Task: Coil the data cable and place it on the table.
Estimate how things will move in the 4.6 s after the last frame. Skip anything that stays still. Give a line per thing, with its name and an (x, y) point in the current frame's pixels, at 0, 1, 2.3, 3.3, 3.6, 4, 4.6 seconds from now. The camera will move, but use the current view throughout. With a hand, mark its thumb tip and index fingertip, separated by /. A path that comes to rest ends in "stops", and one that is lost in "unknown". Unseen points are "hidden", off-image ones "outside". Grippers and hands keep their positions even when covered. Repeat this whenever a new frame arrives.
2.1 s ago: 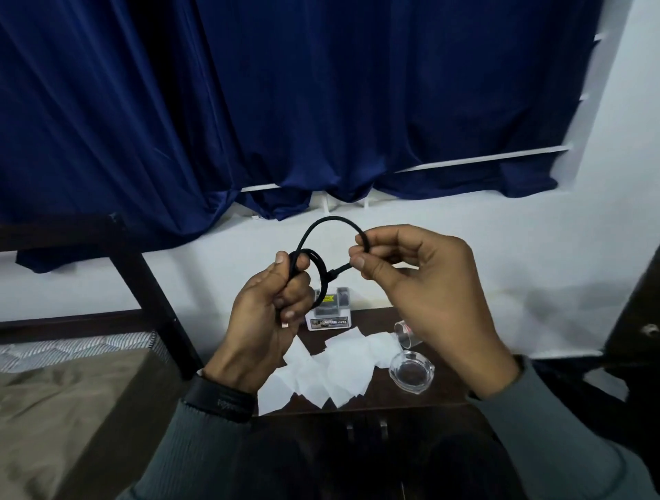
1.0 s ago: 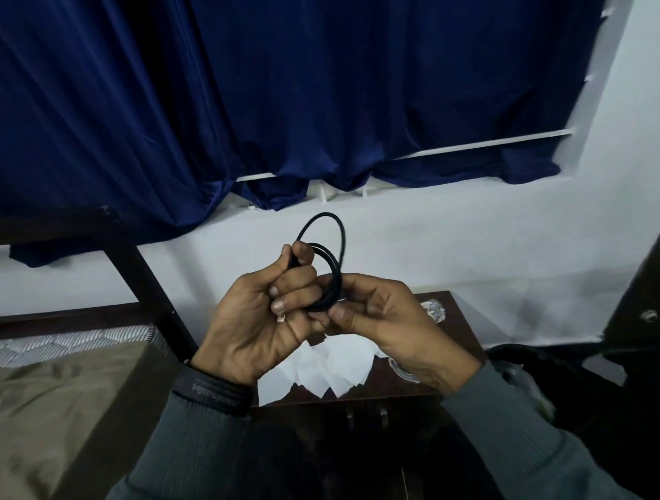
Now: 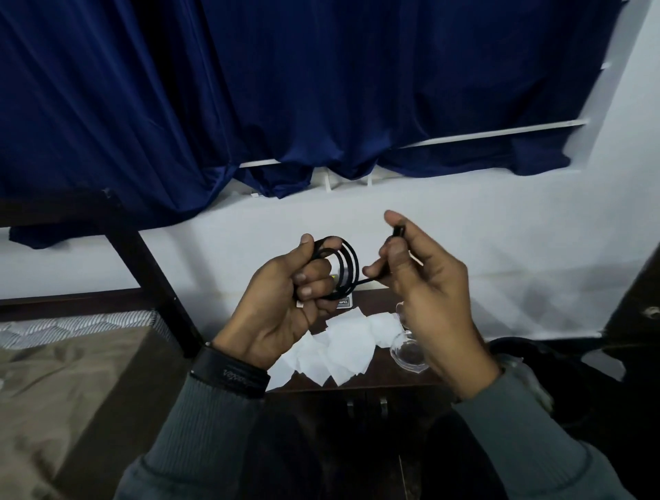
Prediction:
black data cable: (336, 268) (329, 256) (358, 263) (349, 262) (349, 264) (373, 265) (378, 264)
left hand: (315, 238)/(339, 250) (303, 228)/(330, 231) (323, 233)/(354, 247) (316, 236)/(348, 241) (320, 237)/(353, 241) (349, 260)/(371, 262) (374, 279)/(342, 237)
right hand: (391, 240)/(384, 215) (338, 344)/(328, 342) (382, 278)/(345, 261) (357, 318)/(357, 296) (371, 327)/(357, 315) (391, 264)/(384, 257) (393, 260)/(381, 247)

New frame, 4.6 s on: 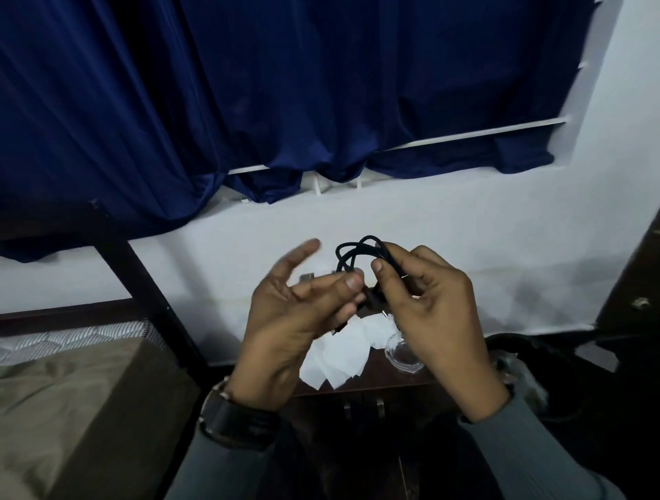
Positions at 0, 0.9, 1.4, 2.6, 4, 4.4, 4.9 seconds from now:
black data cable: (364, 266) (357, 278) (376, 277) (326, 279) (359, 341) (367, 286) (359, 298)
left hand: (358, 282)/(328, 241) (350, 276)/(312, 245) (347, 326)/(336, 261) (301, 253)/(304, 244) (351, 331)/(337, 313) (333, 304)/(325, 299) (326, 314)/(318, 310)
right hand: (379, 262)/(367, 250) (372, 275)/(362, 254) (394, 260)/(394, 242) (352, 329)/(344, 297) (368, 326)/(360, 336) (370, 284)/(373, 278) (360, 293)/(367, 291)

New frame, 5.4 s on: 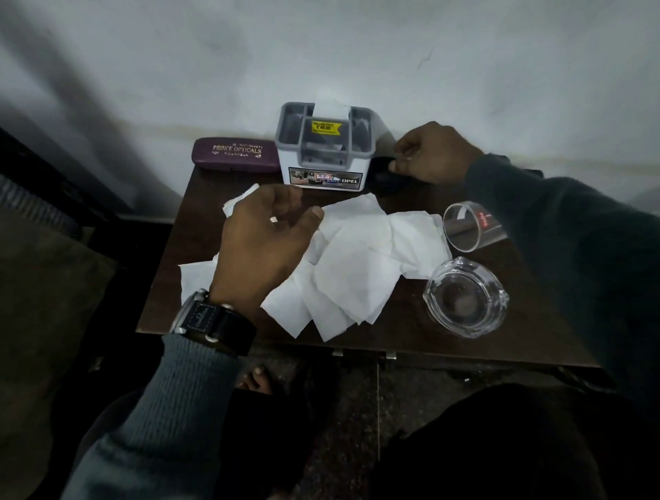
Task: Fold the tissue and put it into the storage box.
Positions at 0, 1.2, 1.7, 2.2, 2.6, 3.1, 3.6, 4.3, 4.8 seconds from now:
white tissue: (356, 270) (357, 269) (309, 194) (262, 242) (188, 207) (223, 220) (235, 250) (243, 244) (99, 205)
white tissue: (330, 316) (330, 316) (330, 316) (330, 316) (323, 302) (330, 259) (262, 193) (245, 231) (88, 200)
left hand: (318, 206)/(302, 199) (290, 253)/(280, 241) (255, 202)/(316, 223) (179, 195)/(284, 181) (70, 188)/(183, 164) (120, 183)/(215, 165) (173, 191)/(259, 177) (203, 199)/(257, 176) outside/(80, 154)
right hand: (391, 166)/(397, 150) (369, 282)/(389, 271) (317, 163)/(294, 132) (292, 210)/(305, 176) (327, 320)/(352, 315) (345, 281)/(355, 280) (258, 255)/(241, 215) (269, 217)/(262, 201) (226, 352)/(220, 315)

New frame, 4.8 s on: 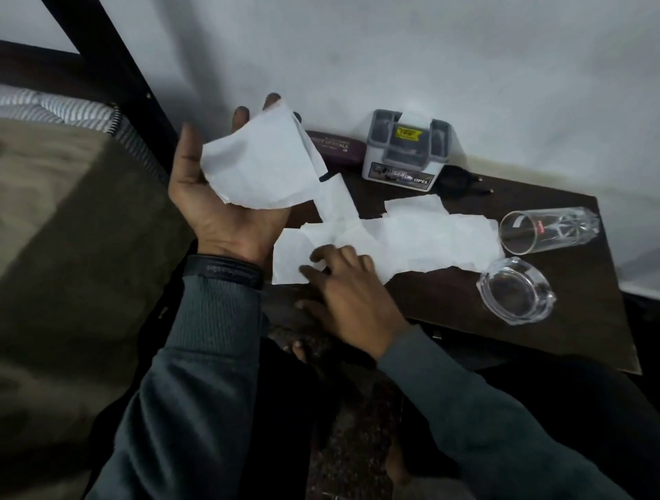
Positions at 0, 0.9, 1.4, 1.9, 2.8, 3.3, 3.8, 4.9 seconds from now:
white tissue: (264, 163) (312, 204) (320, 203) (318, 182) (337, 176) (370, 180) (393, 200) (450, 113)
white tissue: (292, 256) (317, 157) (303, 137) (316, 176) (335, 175) hidden hidden hidden
left hand: (215, 128)/(265, 124) (271, 148)/(315, 147) (265, 141)/(341, 138) (291, 142)/(328, 147) (338, 175)/(340, 126) (365, 184)/(360, 168) (388, 197)/(378, 171) (401, 179)/(384, 166)
right hand: (309, 300)/(308, 271) (346, 92)/(339, 86) (344, 108)/(360, 77) (344, 158)/(362, 120) (362, 176)/(360, 173) (402, 177)/(398, 168) (413, 190)/(440, 161) (471, 118)/(483, 70)

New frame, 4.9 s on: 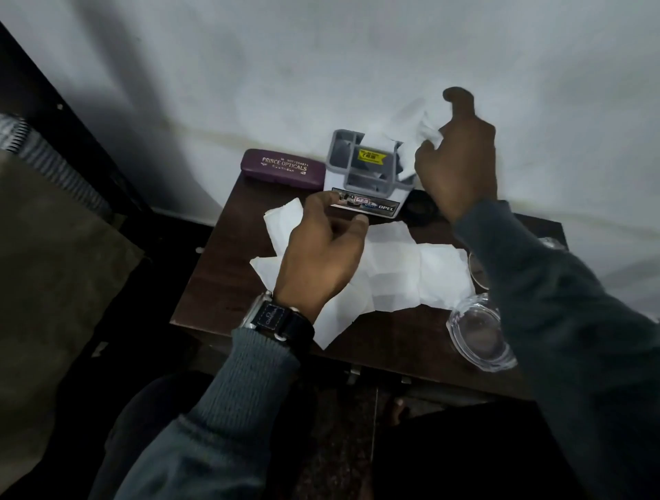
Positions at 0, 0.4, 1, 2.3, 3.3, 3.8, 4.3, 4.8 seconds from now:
white tissue: (415, 139) (416, 143) (409, 164) stops
white tissue: (340, 309) (340, 309) (340, 309) (378, 270) (354, 228) (384, 232) (468, 219) (342, 247)
white tissue: (267, 271) (267, 271) hidden (314, 249) (324, 280) (341, 274) (337, 251) (328, 251)
left hand: (361, 213)/(342, 197) (355, 212)/(337, 201) (279, 249)/(283, 223) (300, 238)/(298, 212) (310, 214)/(336, 197) (355, 232)/(344, 193) (344, 228)/(319, 193) (328, 213)/(332, 191)
right hand: (437, 145)/(449, 93) (414, 157)/(434, 115) (344, 275)/(352, 250) (389, 257)/(383, 247) (377, 221)/(373, 208) (401, 209)/(393, 202) (510, 200)/(492, 206) (334, 240)/(349, 217)

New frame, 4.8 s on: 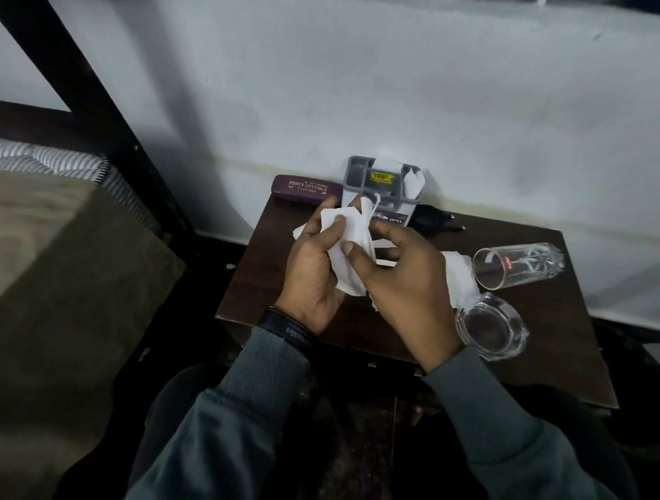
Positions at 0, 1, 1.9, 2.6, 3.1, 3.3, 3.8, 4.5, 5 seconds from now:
white tissue: (357, 247) (370, 239) (231, 208) (246, 217) (246, 218) (248, 219) (262, 227) (301, 233) (316, 237)
folded white tissue: (308, 236) (308, 236) (308, 236) (310, 249) (290, 274) (289, 271) (292, 233) (274, 215) (296, 219)
left hand: (345, 221)/(348, 205) (322, 205)/(365, 204) (235, 202)/(240, 196) (236, 213)/(239, 196) (238, 213)/(238, 195) (242, 213)/(240, 194) (253, 220)/(247, 196) (265, 190)/(313, 201) (316, 222)/(317, 202)
right hand: (349, 240)/(361, 223) (394, 227)/(387, 218) (353, 242)/(358, 227) (345, 242)/(341, 246) (302, 297)/(316, 275) (314, 285)/(316, 284) (349, 233)/(342, 231) (326, 210)/(319, 217) (361, 202)/(355, 207)

